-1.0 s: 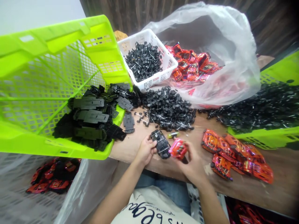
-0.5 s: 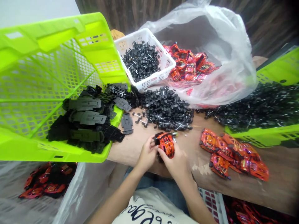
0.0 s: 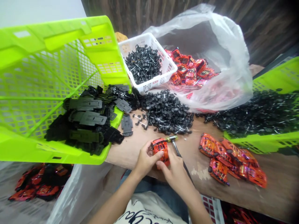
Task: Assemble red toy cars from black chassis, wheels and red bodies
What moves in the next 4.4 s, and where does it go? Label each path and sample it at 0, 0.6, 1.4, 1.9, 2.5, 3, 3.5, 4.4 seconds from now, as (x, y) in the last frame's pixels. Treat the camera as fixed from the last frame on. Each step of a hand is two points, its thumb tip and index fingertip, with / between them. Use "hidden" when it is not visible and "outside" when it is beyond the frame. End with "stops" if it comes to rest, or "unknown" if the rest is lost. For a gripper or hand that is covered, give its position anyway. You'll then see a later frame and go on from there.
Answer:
red toy car body: (160, 150) (158, 152) (158, 155) (153, 155) (154, 157) (154, 149) (153, 141) (202, 156)
small hammer with black handle: (181, 159) (181, 159) (181, 159) (181, 159) (181, 159) (202, 178) (186, 164) (181, 161)
black car chassis: (127, 125) (127, 125) (127, 125) (127, 125) (127, 125) (127, 125) (127, 125) (127, 118)
left hand: (164, 152)/(161, 142) (157, 151)/(154, 141) (158, 153)/(156, 149) (154, 159)/(154, 150) (160, 154)/(157, 155) (153, 147)/(151, 142) (155, 144)/(153, 131) (137, 129)/(134, 118)
right hand: (161, 157)/(163, 144) (158, 158)/(157, 149) (165, 158)/(162, 155) (160, 161)/(156, 155) (165, 145)/(163, 151) (193, 185)/(186, 181) (182, 167)/(181, 165) (208, 171)/(201, 163)

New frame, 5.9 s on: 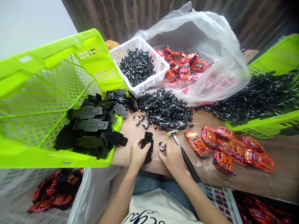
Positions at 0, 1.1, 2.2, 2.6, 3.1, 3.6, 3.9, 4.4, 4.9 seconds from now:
black car chassis: (147, 147) (141, 151) (137, 137) (143, 135) (152, 137) (152, 138) (143, 137) (145, 143) (157, 148)
wheel axles with black wheels: (162, 147) (146, 139) (146, 138) (152, 136) hidden hidden hidden hidden hidden
red toy car body: hidden hidden hidden hidden hidden (191, 80) (176, 122) (164, 148) (165, 149)
left hand: (150, 143)/(148, 143) (146, 148)/(143, 148) (140, 135)/(135, 133) (146, 134)/(141, 131) (152, 133)/(147, 132) (151, 135)/(147, 133) (144, 134)/(138, 131) (143, 141)/(139, 134) (159, 151)/(159, 141)
right hand: (160, 150)/(164, 148) (146, 145)/(142, 137) (151, 146)/(148, 146) (155, 146)/(152, 144) (179, 79)/(182, 77) (187, 82)/(188, 78) (182, 125)/(180, 118) (165, 153)/(171, 143) (159, 155)/(163, 145)

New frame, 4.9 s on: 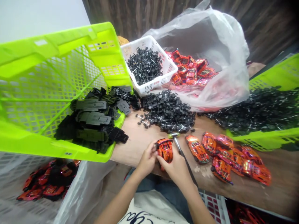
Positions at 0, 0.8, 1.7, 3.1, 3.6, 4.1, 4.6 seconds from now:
small hammer with black handle: (184, 159) (184, 159) (184, 159) (180, 178) (179, 155) (174, 149) (174, 149)
black car chassis: (157, 148) hidden (162, 159) (161, 151) (166, 146) (168, 153) (170, 157)
red toy car body: (165, 151) (162, 148) (164, 154) hidden (165, 141) (169, 148) (159, 152)
left hand: (159, 151)/(160, 141) (162, 154)/(158, 142) (156, 156)/(158, 146) (159, 147)/(158, 143) (162, 147)/(170, 134) (162, 152)/(169, 139) (154, 154)/(158, 146)
right hand: (159, 156)/(163, 146) (164, 155)/(164, 144) (170, 147)/(165, 148) (194, 195)/(186, 199) (181, 161)/(182, 149) (174, 152)/(173, 144) (162, 156)/(161, 153)

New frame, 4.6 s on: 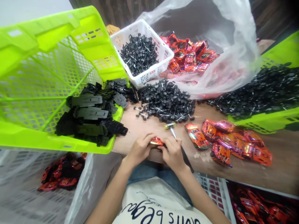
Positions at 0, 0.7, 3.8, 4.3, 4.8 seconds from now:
red toy car body: (157, 141) (170, 146) hidden hidden hidden
assembled red toy car: (221, 154) (221, 154) (221, 154) (212, 147) (240, 119)
assembled red toy car: (253, 138) (253, 138) (253, 138) (258, 141) (236, 124)
left hand: (152, 144)/(156, 136) (168, 148)/(171, 143) outside (214, 148)/(199, 125) (233, 111)/(227, 113)
right hand: (160, 145)/(159, 143) (169, 152)/(171, 142) unknown

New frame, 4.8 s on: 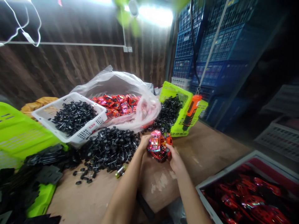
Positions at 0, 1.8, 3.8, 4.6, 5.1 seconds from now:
small hammer with black handle: (139, 197) hidden hidden (109, 158) (109, 158)
black car chassis: hidden hidden hidden (95, 183) (107, 189)
left hand: (154, 136)/(155, 138) (209, 176)/(220, 163) (45, 171)/(47, 171) (94, 176)/(91, 169) (110, 180)/(109, 178)
right hand: (165, 145)/(166, 144) (273, 211)/(284, 216) unknown

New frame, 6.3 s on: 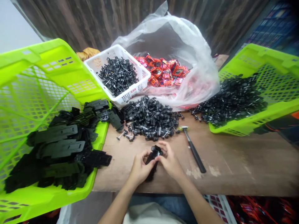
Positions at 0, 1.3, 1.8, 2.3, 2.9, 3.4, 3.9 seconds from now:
black car chassis: (152, 162) (149, 141) (152, 144) (154, 147) (158, 153) hidden hidden
wheel axles with black wheels: (157, 151) (158, 140) hidden hidden hidden hidden hidden
red toy car body: hidden hidden hidden (175, 93) (167, 156) (160, 159) (153, 156)
left hand: (157, 159)/(154, 160) (151, 139)/(145, 136) unknown
right hand: (157, 157)/(157, 146) (160, 151)/(155, 150) unknown

